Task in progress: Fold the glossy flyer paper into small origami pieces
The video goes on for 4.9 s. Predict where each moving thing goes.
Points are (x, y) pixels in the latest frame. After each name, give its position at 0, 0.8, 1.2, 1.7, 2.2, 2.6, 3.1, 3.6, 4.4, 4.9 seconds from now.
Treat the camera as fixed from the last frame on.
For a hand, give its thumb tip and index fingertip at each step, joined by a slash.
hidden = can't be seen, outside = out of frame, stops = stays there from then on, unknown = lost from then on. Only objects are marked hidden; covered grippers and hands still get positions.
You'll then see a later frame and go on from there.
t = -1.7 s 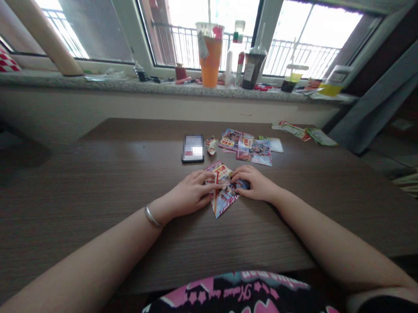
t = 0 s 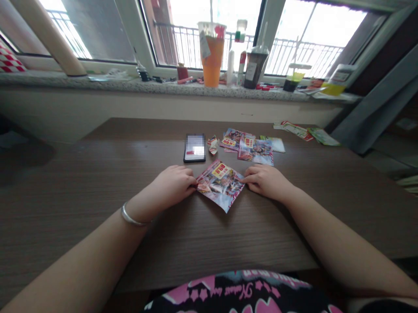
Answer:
glossy flyer paper square: (221, 184) (221, 173) (219, 175) (219, 174) (222, 172) (222, 172) (222, 177) (220, 175) (217, 170) (216, 170)
left hand: (197, 187)/(195, 189) (205, 179)/(194, 183) (204, 179)/(196, 178) (200, 177)/(196, 177) (202, 177)/(199, 176) (202, 176)/(204, 176) (204, 184)/(210, 187) (210, 197)/(217, 192) (220, 204)/(222, 194) (215, 189)/(214, 194)
right hand: (248, 183)/(239, 184) (244, 177)/(243, 180) (238, 179)/(244, 177) (240, 179)/(243, 178) (244, 178)/(239, 175) (243, 180)/(241, 179) (239, 189)/(236, 189) (237, 190)/(234, 192) (234, 188)/(231, 189) (234, 191)/(231, 193)

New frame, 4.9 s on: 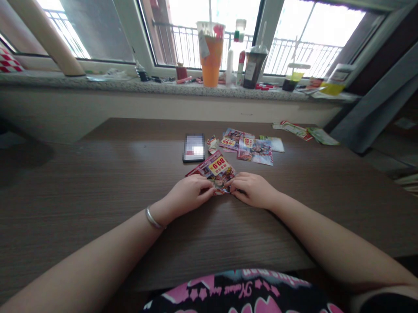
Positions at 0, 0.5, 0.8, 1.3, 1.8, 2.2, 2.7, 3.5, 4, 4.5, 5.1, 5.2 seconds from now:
left hand: (216, 191)/(214, 196) (210, 185)/(205, 192) (209, 185)/(203, 189) (207, 183)/(203, 186) (206, 184)/(202, 187) (205, 182)/(202, 186) (209, 183)/(210, 185) (210, 188)/(218, 183) (210, 187)/(212, 185) (209, 187)/(212, 185) (217, 194)/(221, 180) (216, 193)/(221, 181)
right hand: (233, 192)/(231, 194) (233, 191)/(229, 188) (232, 188)/(229, 189) (232, 190)/(229, 190) (232, 188)/(227, 187) (232, 189)/(225, 188) (232, 188)/(226, 187) (234, 183)/(226, 181) (234, 183)/(226, 182) (233, 184)/(225, 181) (234, 183)/(231, 184) (234, 183)/(232, 184)

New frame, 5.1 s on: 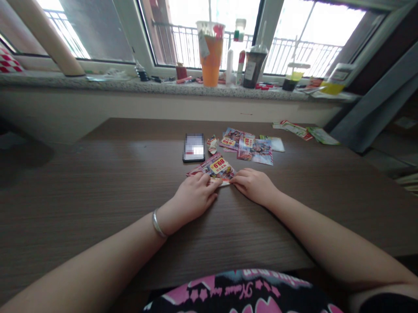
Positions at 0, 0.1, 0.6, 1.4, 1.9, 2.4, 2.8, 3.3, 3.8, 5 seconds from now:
left hand: (217, 194)/(222, 181) (217, 193)/(222, 181) (218, 195)/(223, 182) (219, 201)/(226, 187) (219, 201)/(225, 186) (217, 195)/(224, 176) (215, 188)/(222, 175) (218, 187)/(221, 186) (214, 181)/(213, 184) (209, 179)/(207, 182)
right hand: (234, 183)/(232, 184) (234, 183)/(233, 184) (237, 184)/(236, 187) (246, 183)/(244, 186) (249, 179)/(243, 179) (236, 183)/(227, 178) (236, 183)/(231, 182) (237, 188)/(236, 189) (235, 188)/(236, 190) (232, 185)/(229, 185)

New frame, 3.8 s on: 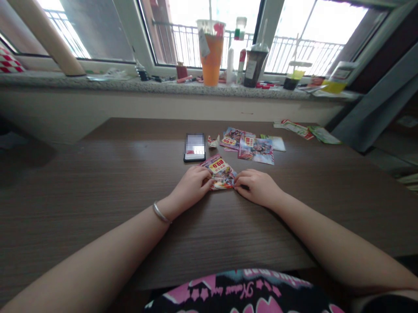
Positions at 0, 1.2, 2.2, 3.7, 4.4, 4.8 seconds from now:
left hand: (214, 180)/(213, 183) (209, 179)/(207, 181) (210, 178)/(213, 182) (222, 200)/(227, 183) stops
right hand: (235, 187)/(236, 189) (232, 185)/(229, 184) (231, 185)/(229, 184) (241, 183)/(239, 186) (236, 186)/(231, 186) (241, 184)/(238, 187)

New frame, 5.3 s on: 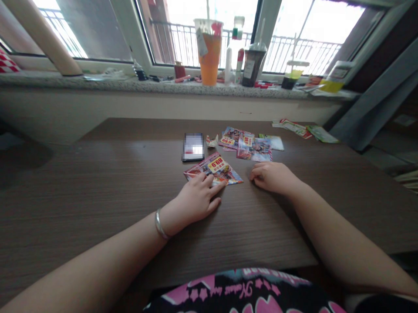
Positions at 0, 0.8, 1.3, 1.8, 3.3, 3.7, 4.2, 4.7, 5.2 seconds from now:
left hand: (222, 199)/(226, 182) (223, 198)/(227, 181) (223, 198)/(226, 184) (217, 195)/(216, 191) (210, 194)/(218, 189) (216, 193)/(224, 185) (205, 194)/(213, 194) (198, 195)/(202, 199) (199, 195)/(201, 199)
right hand: (256, 178)/(252, 182) (236, 186)/(230, 186) (236, 185)/(230, 186) (237, 185)/(233, 187) (238, 187)/(230, 185) (233, 188)/(223, 185) (248, 182)/(241, 185) (253, 181)/(250, 187) (239, 187)/(228, 185)

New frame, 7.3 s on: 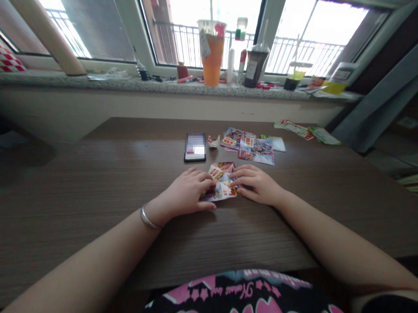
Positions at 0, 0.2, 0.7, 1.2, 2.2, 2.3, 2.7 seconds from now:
glossy flyer paper square: (221, 182) (223, 181) (226, 180) (228, 178) (233, 176) stops
left hand: (216, 208)/(216, 188) (215, 202)/(218, 185) (215, 193)/(219, 185) (216, 193)/(224, 182) (218, 209)/(230, 184) (219, 210)/(228, 185) (220, 212)/(227, 187)
right hand: (237, 191)/(230, 187) (237, 196)/(229, 187) (238, 204)/(228, 191) (237, 196)/(230, 196) (242, 175)/(243, 179) stops

